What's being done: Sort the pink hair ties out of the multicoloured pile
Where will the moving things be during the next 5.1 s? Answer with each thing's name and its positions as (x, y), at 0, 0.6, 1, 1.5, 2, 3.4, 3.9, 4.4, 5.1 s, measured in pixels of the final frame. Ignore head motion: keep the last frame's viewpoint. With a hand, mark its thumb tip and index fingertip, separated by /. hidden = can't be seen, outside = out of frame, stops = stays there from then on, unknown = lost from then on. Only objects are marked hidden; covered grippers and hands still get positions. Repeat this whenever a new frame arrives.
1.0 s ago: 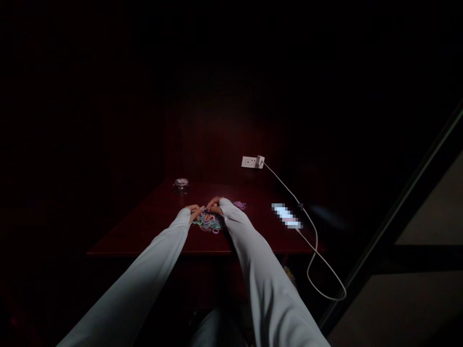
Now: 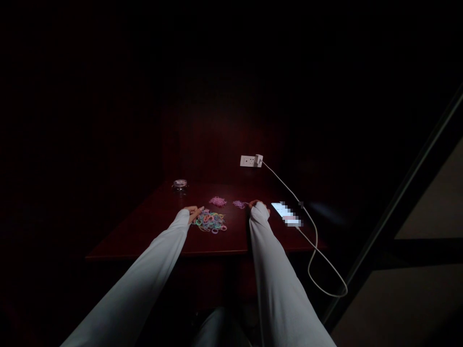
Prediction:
pinkish-purple hair tie: hidden hidden hidden hidden (202, 214) (243, 204) hidden hidden hidden
left hand: (206, 207)/(195, 217) (207, 205)/(196, 217) (207, 204)/(196, 217) (208, 204)/(196, 217) (207, 204)/(196, 216) (206, 205)/(196, 217) (205, 205)/(196, 217) (205, 205)/(196, 216) (210, 223)/(209, 214)
right hand: (251, 205)/(250, 206) (248, 203)/(249, 201) (251, 205)/(251, 205) (206, 204)/(209, 209) (197, 216)/(199, 214) (247, 201)/(246, 202) (249, 200)/(247, 207) unknown

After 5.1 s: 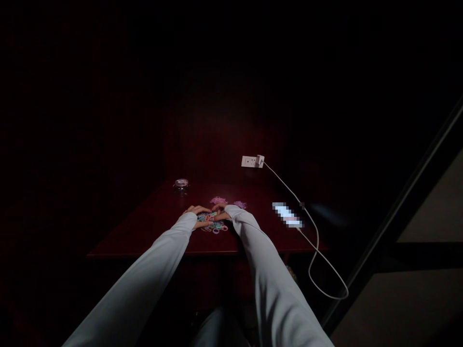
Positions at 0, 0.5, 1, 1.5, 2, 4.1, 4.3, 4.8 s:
left hand: (210, 223)/(210, 214) (207, 212)/(205, 211) (205, 207)/(203, 204) (200, 203)/(200, 205) (199, 202)/(200, 207) (203, 204)/(198, 213) stops
right hand: (213, 221)/(212, 212) (210, 211)/(216, 211) (203, 208)/(207, 207) (217, 212)/(219, 211) (218, 220)/(220, 217) (221, 213)/(222, 212) (218, 213)/(223, 213) (219, 212)/(229, 218)

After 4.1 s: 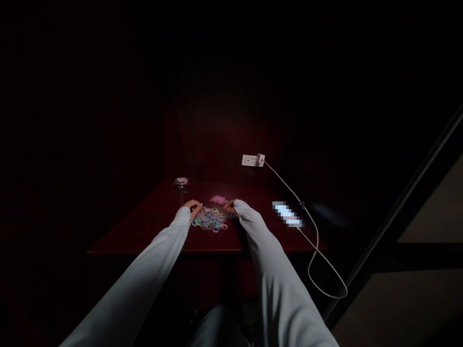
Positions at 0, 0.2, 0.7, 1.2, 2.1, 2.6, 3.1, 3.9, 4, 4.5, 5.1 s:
right hand: (222, 212)/(223, 211) (218, 212)/(223, 212) (219, 211)/(229, 217) (214, 213)/(221, 215) (224, 220)/(224, 218) (224, 222)/(227, 219) (224, 220)/(227, 216) (212, 211)/(213, 208) (208, 212)/(210, 209) stops

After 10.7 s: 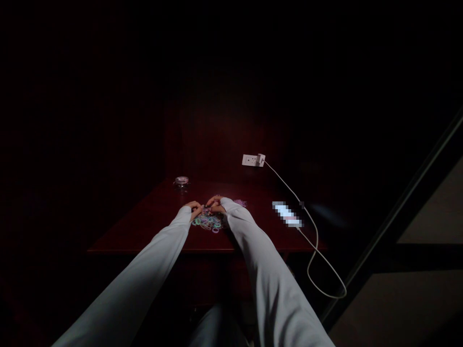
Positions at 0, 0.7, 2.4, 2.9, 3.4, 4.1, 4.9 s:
right hand: (210, 212)/(207, 207) (197, 211)/(200, 210) (199, 209)/(202, 213) stops

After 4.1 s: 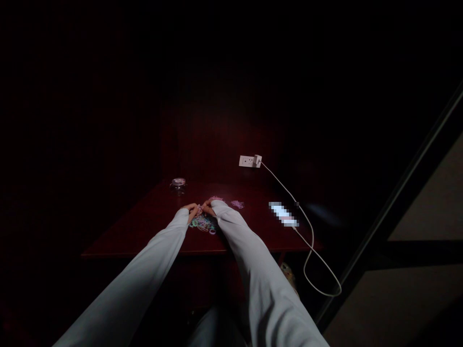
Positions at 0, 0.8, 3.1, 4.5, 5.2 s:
pinkish-purple hair tie: (200, 209) (201, 208) (241, 205) hidden hidden
right hand: (197, 208)/(198, 212) (198, 208)/(200, 211) (244, 206)/(243, 207) (204, 209)/(202, 208) (203, 211)/(203, 210)

